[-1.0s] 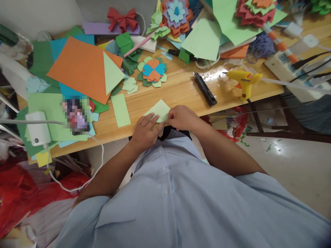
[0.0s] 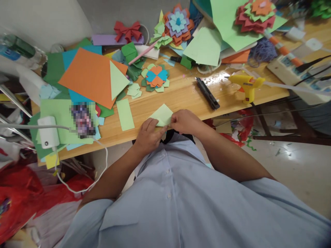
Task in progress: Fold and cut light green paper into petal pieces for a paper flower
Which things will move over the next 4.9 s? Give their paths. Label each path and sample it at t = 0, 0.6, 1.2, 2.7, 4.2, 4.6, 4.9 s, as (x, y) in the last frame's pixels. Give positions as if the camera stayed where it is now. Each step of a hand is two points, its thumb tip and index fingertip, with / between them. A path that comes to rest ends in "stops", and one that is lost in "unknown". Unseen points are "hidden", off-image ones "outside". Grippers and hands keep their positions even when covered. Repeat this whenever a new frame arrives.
left hand: (161, 134)/(167, 127) (160, 134)/(166, 129) (162, 133)/(165, 125) (162, 133)/(163, 120) (161, 133)/(162, 120) stops
right hand: (171, 125)/(173, 128) (171, 126)/(173, 129) (171, 125)/(173, 128) (171, 125)/(173, 128) (170, 133)/(163, 126) (170, 133)/(160, 128) (169, 133)/(160, 127)

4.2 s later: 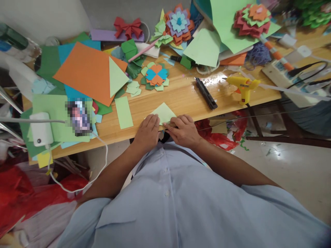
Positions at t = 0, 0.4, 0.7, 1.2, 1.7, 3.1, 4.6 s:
left hand: (160, 132)/(161, 119) (160, 132)/(160, 119) (159, 132)/(159, 119) (159, 132)/(159, 119) (162, 138)/(164, 124) (162, 135)/(162, 127) (157, 133)/(160, 126)

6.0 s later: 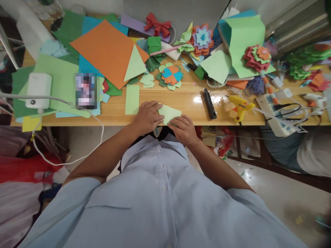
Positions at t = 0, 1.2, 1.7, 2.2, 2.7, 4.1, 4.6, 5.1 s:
left hand: (162, 120)/(164, 119) (162, 121)/(166, 117) (162, 122)/(165, 117) (163, 123)/(166, 124) (162, 127)/(166, 126) (161, 128)/(164, 127) (160, 129)/(165, 127) (158, 130)/(163, 127)
right hand: (173, 127)/(166, 126) (172, 121)/(170, 115) (171, 119)/(170, 111) (171, 118)/(170, 110) (172, 116)/(172, 109) stops

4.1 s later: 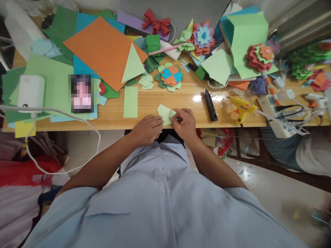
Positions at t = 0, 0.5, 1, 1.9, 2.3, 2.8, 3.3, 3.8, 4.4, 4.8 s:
left hand: (161, 131)/(164, 130) (160, 132)/(165, 129) (158, 133)/(163, 130) (164, 135)/(167, 126) (164, 132)/(168, 126) (164, 131)/(168, 126) (164, 130)/(167, 126) (164, 130)/(167, 127) (162, 130)/(167, 127) (161, 126)/(169, 118)
right hand: (172, 117)/(171, 110) (173, 118)/(172, 110) (173, 118)/(172, 111) (173, 117)/(172, 110) (173, 118)/(172, 110) (175, 123)/(173, 117) (170, 132)/(166, 126) (178, 128)/(177, 122) (179, 126)/(177, 122) (172, 124)/(173, 128)

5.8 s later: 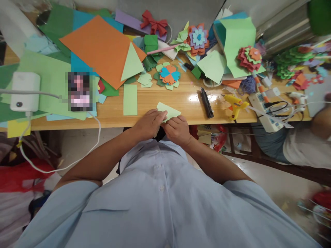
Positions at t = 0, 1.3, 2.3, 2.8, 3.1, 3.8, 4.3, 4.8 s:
left hand: (160, 123)/(169, 114) (159, 128)/(166, 127) (162, 121)/(165, 120) (166, 114)/(161, 112) (163, 120)/(158, 111) (160, 127)/(164, 122) (162, 126)/(165, 126) (162, 123)/(161, 125)
right hand: (164, 125)/(166, 129) (169, 129)/(167, 119) (182, 128)/(185, 115) (177, 122)/(175, 119) (176, 115)/(179, 107) (171, 130)/(168, 120) (171, 126)/(167, 123) (173, 123)/(170, 123)

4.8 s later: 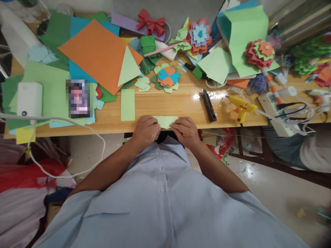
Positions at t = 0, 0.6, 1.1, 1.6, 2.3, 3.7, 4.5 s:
left hand: (161, 128)/(160, 130) (160, 127)/(160, 130) (160, 127)/(161, 129) (162, 124)/(158, 127) (161, 122)/(163, 122) stops
right hand: (172, 128)/(169, 128) (170, 128)/(163, 121) (170, 127)/(164, 121) (172, 125)/(170, 118) (172, 124)/(172, 118) (170, 121)/(168, 122) (170, 120)/(168, 122)

